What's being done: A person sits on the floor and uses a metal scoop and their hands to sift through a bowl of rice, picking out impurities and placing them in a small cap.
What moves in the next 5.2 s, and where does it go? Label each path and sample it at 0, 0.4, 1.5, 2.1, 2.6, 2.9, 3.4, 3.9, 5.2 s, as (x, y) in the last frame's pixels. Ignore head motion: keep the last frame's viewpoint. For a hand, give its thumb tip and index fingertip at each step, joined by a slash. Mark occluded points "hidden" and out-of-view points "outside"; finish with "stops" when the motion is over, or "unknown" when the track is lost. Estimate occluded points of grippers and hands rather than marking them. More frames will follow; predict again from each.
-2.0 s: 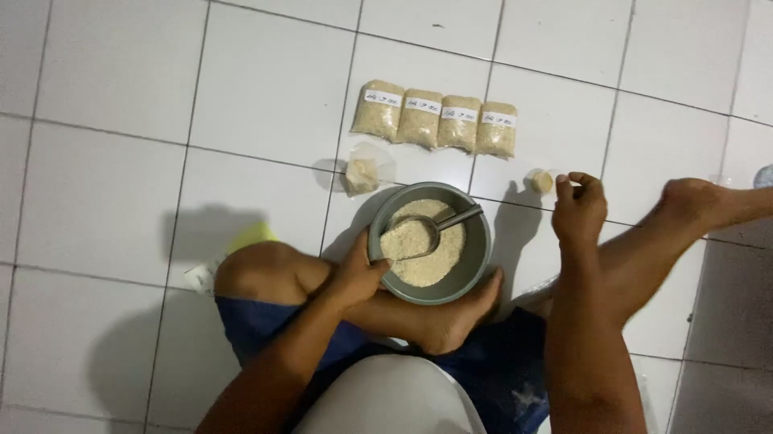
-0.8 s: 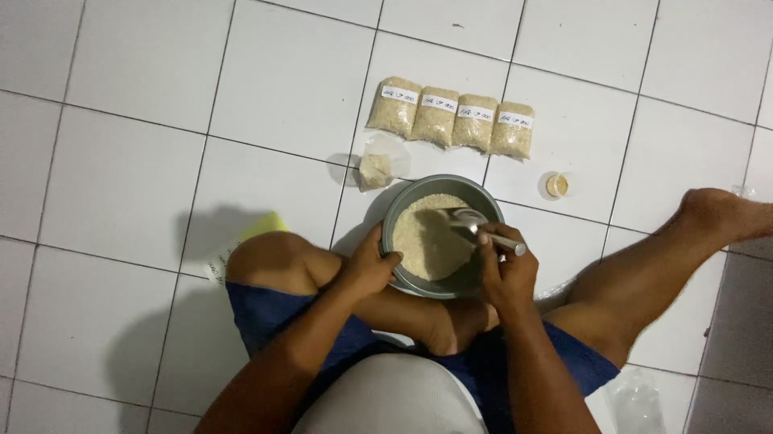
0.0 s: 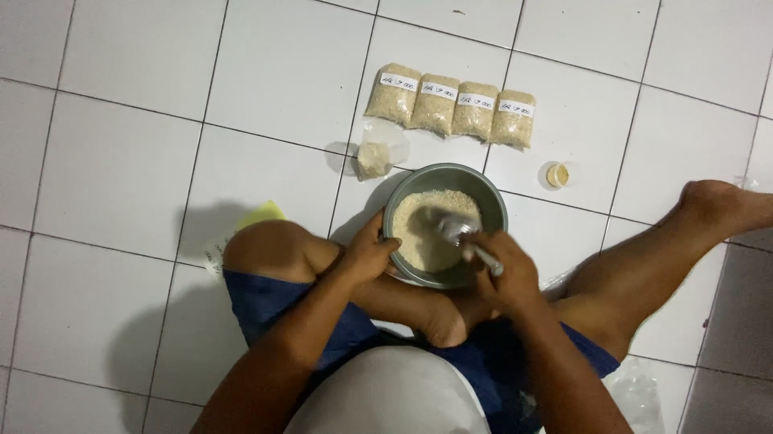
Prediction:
metal scoop: (461, 233) (476, 234) (469, 238) (437, 211) (436, 209) (436, 209) (436, 209) (448, 205) (442, 211)
right hand: (477, 261)/(468, 238) (478, 243)/(485, 240) (487, 252)/(481, 250) (468, 180)/(460, 198) (461, 212)/(465, 197) (431, 264)/(447, 246) (447, 213)/(452, 203) (462, 207)/(462, 183) (445, 231)/(448, 207)

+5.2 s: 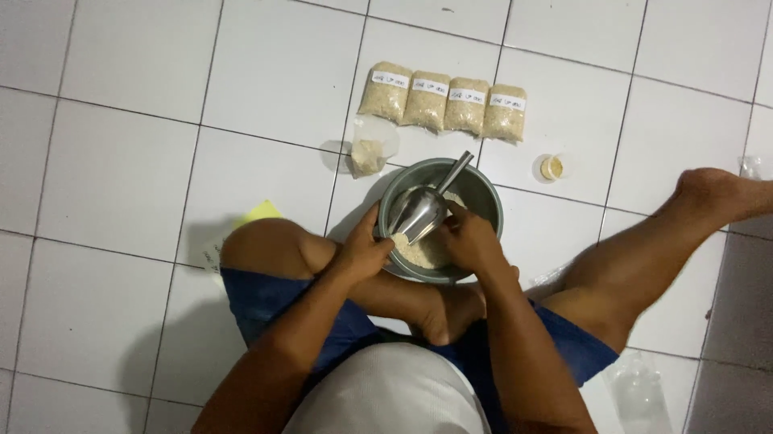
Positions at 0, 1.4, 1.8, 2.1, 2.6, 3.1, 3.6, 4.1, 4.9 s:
left hand: (389, 242)/(381, 199) (389, 240)/(380, 199) (390, 243)/(384, 199) (389, 242)/(381, 198) (387, 233)/(377, 197) (412, 235)/(411, 214) (426, 194)/(458, 189) (391, 196)/(439, 195) (391, 196)/(445, 195)
right hand: (440, 227)/(443, 203) (443, 216)/(447, 193) (450, 224)/(449, 200) (443, 247)/(450, 235) (441, 263)/(437, 252) (460, 238)/(458, 227) (450, 234)/(447, 221) (466, 250)/(452, 224) (443, 245)/(440, 235)

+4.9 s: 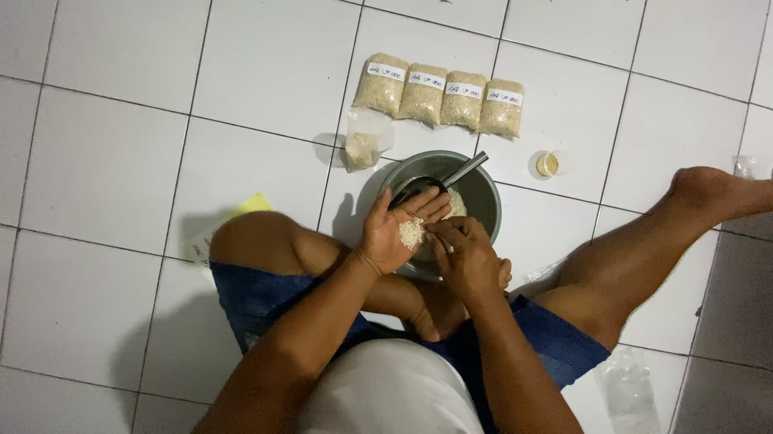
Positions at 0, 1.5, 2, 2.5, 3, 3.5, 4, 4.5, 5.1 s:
small handful of rice: (411, 233) (416, 233) (414, 235) (412, 237) (416, 233) (419, 232) (419, 238) stops
left hand: (383, 187)/(438, 187) (382, 185)/(440, 187) (381, 187)/(438, 190) (379, 190)/(435, 192) (377, 187)/(437, 188) (375, 184)/(444, 184) (383, 187)/(448, 189) (391, 190)/(453, 198) (388, 178)/(460, 190)
right hand: (435, 237)/(432, 228) (453, 220)/(447, 223) (465, 214)/(461, 218) (570, 167)/(569, 168) (550, 181)/(551, 176) (440, 242)/(444, 230) (436, 237)/(430, 228) (441, 240)/(438, 232) (439, 236)/(438, 230)

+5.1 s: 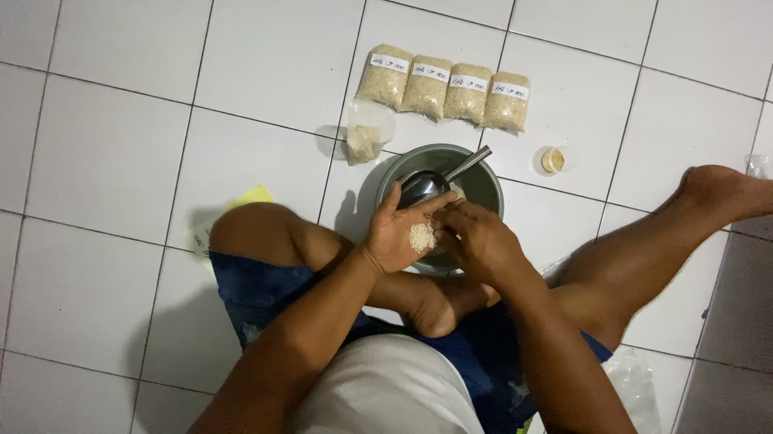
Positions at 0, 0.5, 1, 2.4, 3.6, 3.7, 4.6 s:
left hand: (388, 173)/(462, 186) (386, 176)/(457, 188) (384, 183)/(450, 191) (378, 183)/(452, 186) (384, 189)/(458, 195) (389, 188)/(461, 195) (388, 182)/(454, 192)
right hand: (440, 232)/(439, 227) (458, 223)/(457, 222) (582, 165)/(584, 161) (428, 241)/(426, 232) (426, 236)/(424, 225) (424, 235)/(424, 224) (452, 216)/(451, 212)

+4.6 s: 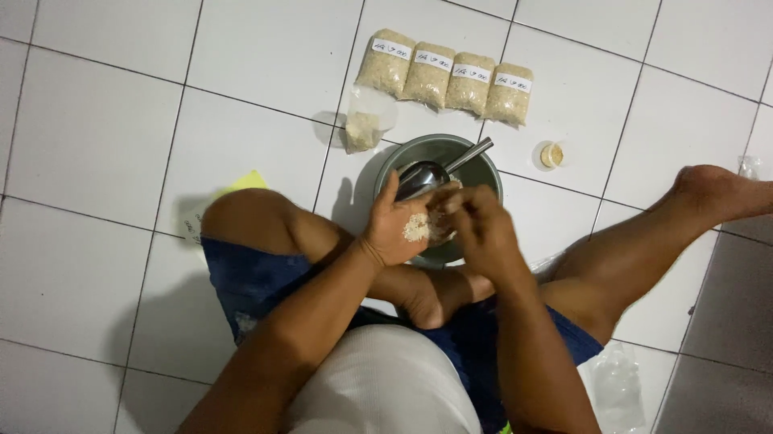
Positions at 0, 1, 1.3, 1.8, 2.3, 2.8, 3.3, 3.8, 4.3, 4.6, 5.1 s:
right hand: (454, 208)/(453, 204) (511, 198)/(512, 198) (464, 230)/(469, 227) (454, 231)/(453, 211) (456, 235)/(449, 223) (450, 226)/(454, 223) (438, 229)/(431, 216) (445, 235)/(440, 228) (442, 237)/(446, 231) (441, 233)/(445, 229) (406, 257)/(412, 251)

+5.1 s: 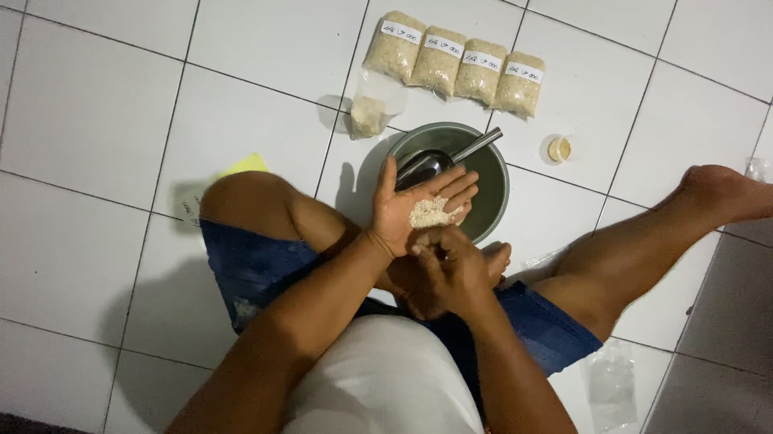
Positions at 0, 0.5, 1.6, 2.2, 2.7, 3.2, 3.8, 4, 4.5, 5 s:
left hand: (383, 160)/(464, 166) (380, 154)/(468, 159) (383, 158)/(460, 159) (376, 158)/(445, 160) (375, 158)/(446, 160) (385, 159)/(457, 167) (377, 162)/(456, 168) (373, 161)/(455, 165) (376, 163)/(456, 170) (380, 163)/(460, 172)
right hand: (409, 247)/(415, 241) (407, 245)/(409, 238) (409, 240)/(410, 233) (585, 159)/(577, 166) (557, 160)/(559, 162) (457, 221)/(460, 214) (408, 240)/(403, 226) (409, 247)/(403, 235) (409, 245)/(406, 230) (429, 231)/(429, 212)

